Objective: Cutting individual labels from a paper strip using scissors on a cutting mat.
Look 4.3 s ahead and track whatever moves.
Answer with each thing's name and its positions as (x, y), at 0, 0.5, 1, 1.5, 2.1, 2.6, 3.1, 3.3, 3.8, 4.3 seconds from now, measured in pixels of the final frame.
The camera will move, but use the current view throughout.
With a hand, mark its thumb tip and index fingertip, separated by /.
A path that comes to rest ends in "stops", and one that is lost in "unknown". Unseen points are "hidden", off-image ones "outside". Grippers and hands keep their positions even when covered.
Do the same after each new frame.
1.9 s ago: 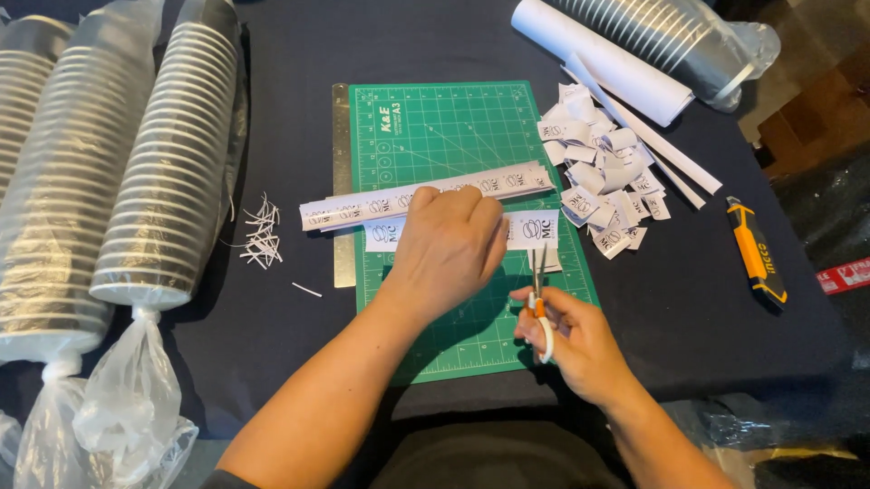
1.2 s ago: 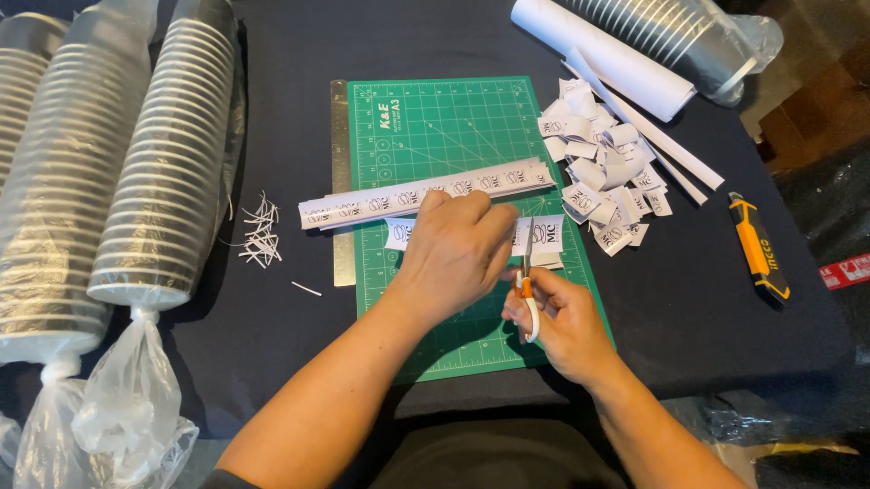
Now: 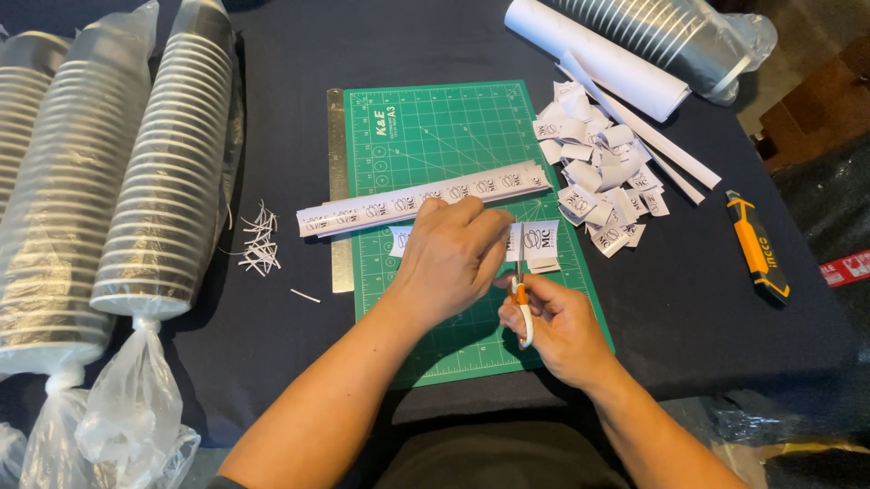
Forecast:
orange and white scissors: (521, 289) (519, 288) (531, 279) (591, 244) (530, 297) (529, 293) (527, 293) (525, 294) (525, 292) (590, 252)
short printed label strip: (474, 240) (475, 241) (457, 244) (505, 246) (508, 252) (511, 247) (511, 246) (511, 246) (506, 247) (523, 249)
right hand: (501, 310)/(497, 290) (502, 309)/(502, 286) (512, 299)/(513, 282) (557, 249)/(574, 228) (507, 315)/(507, 309) (507, 312)/(509, 314) (504, 309)/(508, 306) (505, 313)/(506, 290) (505, 313)/(508, 281) (555, 260)/(570, 236)

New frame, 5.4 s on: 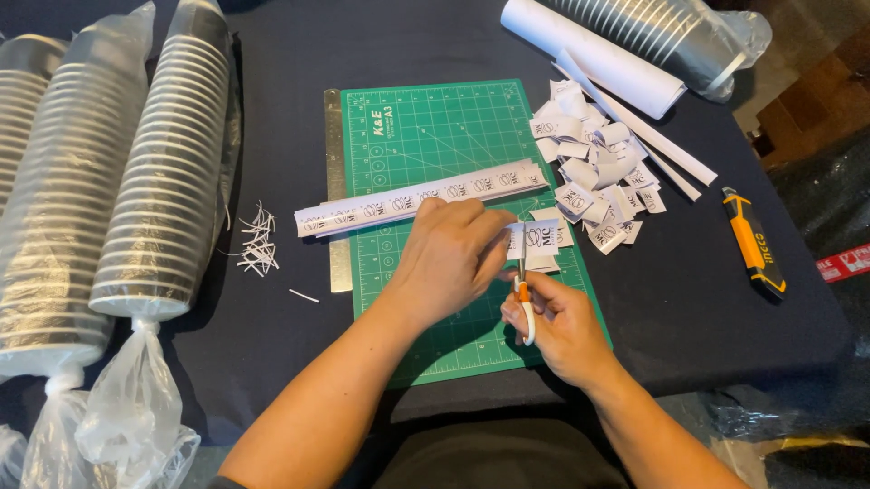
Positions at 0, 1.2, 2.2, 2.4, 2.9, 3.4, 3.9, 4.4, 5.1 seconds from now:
orange and white scissors: (523, 287) (520, 288) (579, 243) (593, 227) (559, 234) (519, 260) stops
short printed label strip: (514, 240) (514, 239) (518, 241) (526, 224) (500, 196) (516, 209) stops
left hand: (505, 236)/(510, 225) (504, 236)/(509, 226) (506, 248)/(518, 198) (501, 228)/(491, 204) (483, 207)/(491, 190) (497, 221)/(501, 200) (492, 223)/(493, 195) stops
right hand: (503, 308)/(501, 284) (501, 310)/(503, 279) (544, 250)/(560, 225) (556, 232)/(572, 214) (543, 245)/(533, 246) (499, 282)/(497, 261) (498, 276)/(498, 274) (497, 276)/(498, 277) (492, 276)/(491, 259)

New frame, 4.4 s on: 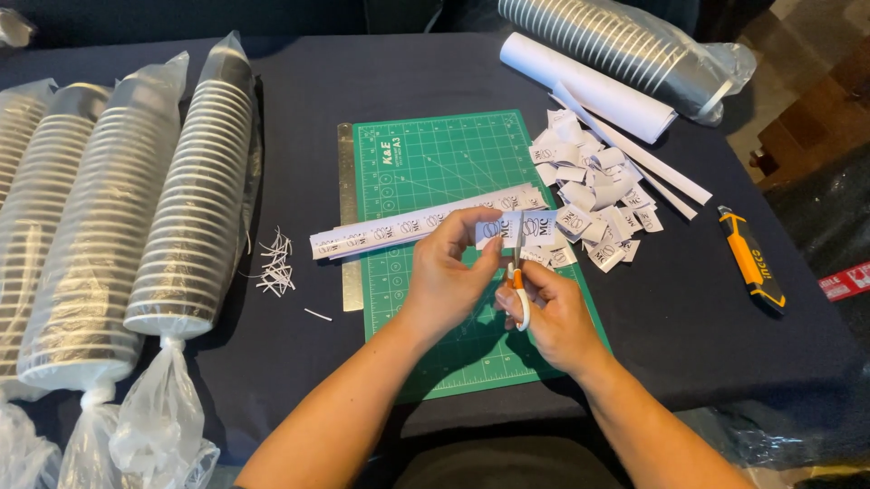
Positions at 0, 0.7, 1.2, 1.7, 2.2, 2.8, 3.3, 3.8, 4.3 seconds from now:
orange and white scissors: (517, 274) (516, 274) (517, 274) (554, 253) (561, 250) (530, 307) (528, 310) stops
short printed label strip: (515, 230) (515, 228) (515, 228) (493, 240) (527, 262) (510, 258) (506, 270) stops
left hand: (492, 245)/(491, 216) (492, 244)/(490, 215) (495, 245)/(495, 214) (495, 247)/(501, 216) (512, 273)/(516, 253) (504, 251)/(503, 255) stops
right hand: (500, 293)/(501, 295) (495, 294)/(495, 277) (495, 296)/(497, 273) (529, 264)/(530, 248) (523, 264)/(540, 239) (513, 326)/(506, 306) (508, 327)/(511, 326) (503, 325)/(502, 319) (501, 330)/(500, 308)

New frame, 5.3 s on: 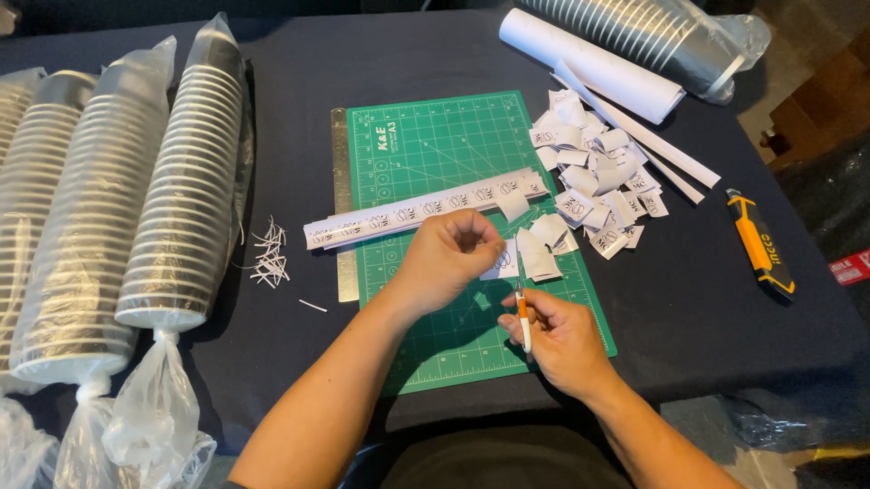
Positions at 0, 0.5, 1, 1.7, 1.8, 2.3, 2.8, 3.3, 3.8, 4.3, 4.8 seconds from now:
orange and white scissors: (522, 304) (640, 289) (642, 298) (638, 296) (639, 293) (646, 286) (650, 284) (656, 284) stops
short printed label strip: (499, 259) (494, 243) (580, 160) hidden hidden hidden hidden hidden hidden hidden hidden
left hand: (501, 247)/(500, 249) (494, 230)/(493, 231) (592, 175)/(582, 159) (513, 268)/(501, 271) (491, 262)/(479, 265) (273, 250)/(279, 254) (547, 272)/(536, 276) (579, 263)/(582, 256) (364, 224)/(346, 232) (581, 303)/(575, 266) (470, 360)/(449, 298)
right hand: (503, 320)/(506, 304) (617, 298)/(614, 282) (616, 305)/(617, 288) (610, 304)/(614, 287) (613, 301)/(616, 284) (614, 291)/(623, 271) (618, 291)/(627, 271) (623, 290)/(632, 269) (619, 294)/(627, 273) (618, 297)/(632, 275) (625, 293)/(634, 272)

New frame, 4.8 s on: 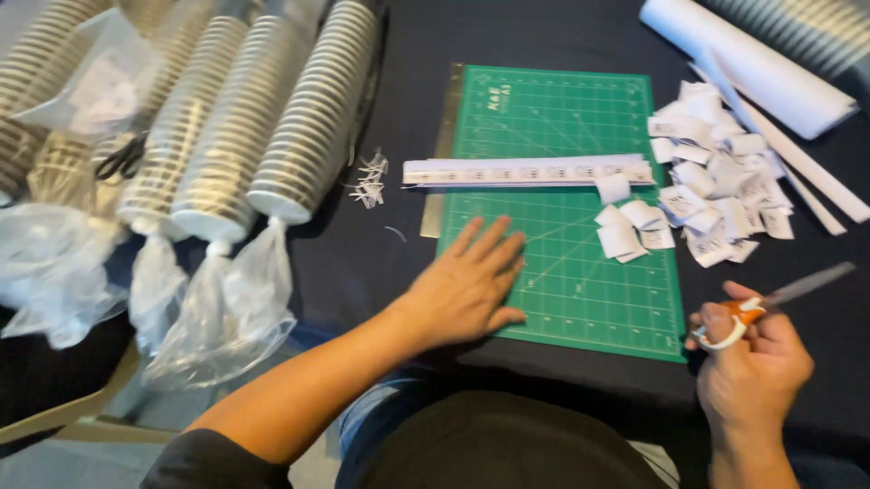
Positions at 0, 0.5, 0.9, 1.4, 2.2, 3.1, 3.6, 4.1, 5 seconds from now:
orange and white scissors: (752, 308) (744, 308) (732, 311) (727, 315) (724, 311) stops
long printed label strip: hidden hidden hidden hidden (541, 168) (511, 200) (510, 207) stops
small curled paper label: (613, 187) (613, 187) (650, 180) hidden hidden hidden hidden hidden hidden
small bunch of cut labels: (632, 230) (632, 230) (667, 223) (714, 227) hidden hidden hidden hidden hidden
left hand: (527, 321)/(522, 259) (491, 213)/(486, 208) (691, 255)/(643, 190) (727, 216)/(691, 208) (557, 163)/(550, 167) (565, 222)/(560, 210) (568, 226)/(564, 212) (567, 222)/(564, 203) (575, 230)/(560, 217)
right hand: (712, 304)/(730, 287) (703, 306)/(721, 289) (694, 312)/(708, 293) (691, 316)/(704, 295) (685, 315)/(699, 294) (683, 314)/(698, 293) stops

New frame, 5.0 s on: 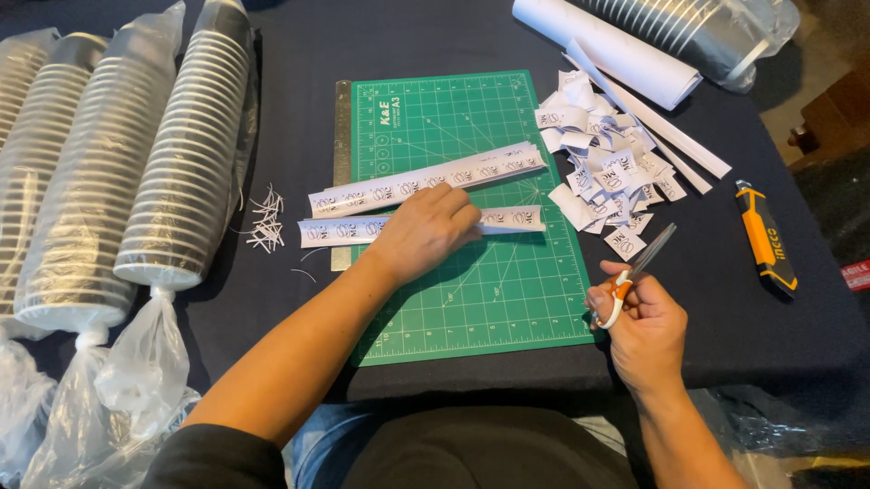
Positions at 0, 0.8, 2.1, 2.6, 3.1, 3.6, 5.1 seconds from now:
orange and white scissors: (624, 283) (606, 255) (528, 284) (528, 284) (527, 285) (527, 287) (563, 266)
long printed label strip: (421, 225) (445, 252) (398, 235) stops
left hand: (483, 231)/(467, 222) (499, 246)/(499, 247) (498, 222)/(482, 236) (498, 224)/(486, 237) (495, 220)/(484, 238) (498, 219)/(484, 239) (497, 233)/(490, 241)
right hand: (590, 293)/(604, 269) (571, 263)/(589, 238) (504, 298)/(505, 301) (505, 301)/(507, 300) (506, 301)/(505, 283) (506, 303)/(510, 279) (536, 277)/(538, 256)

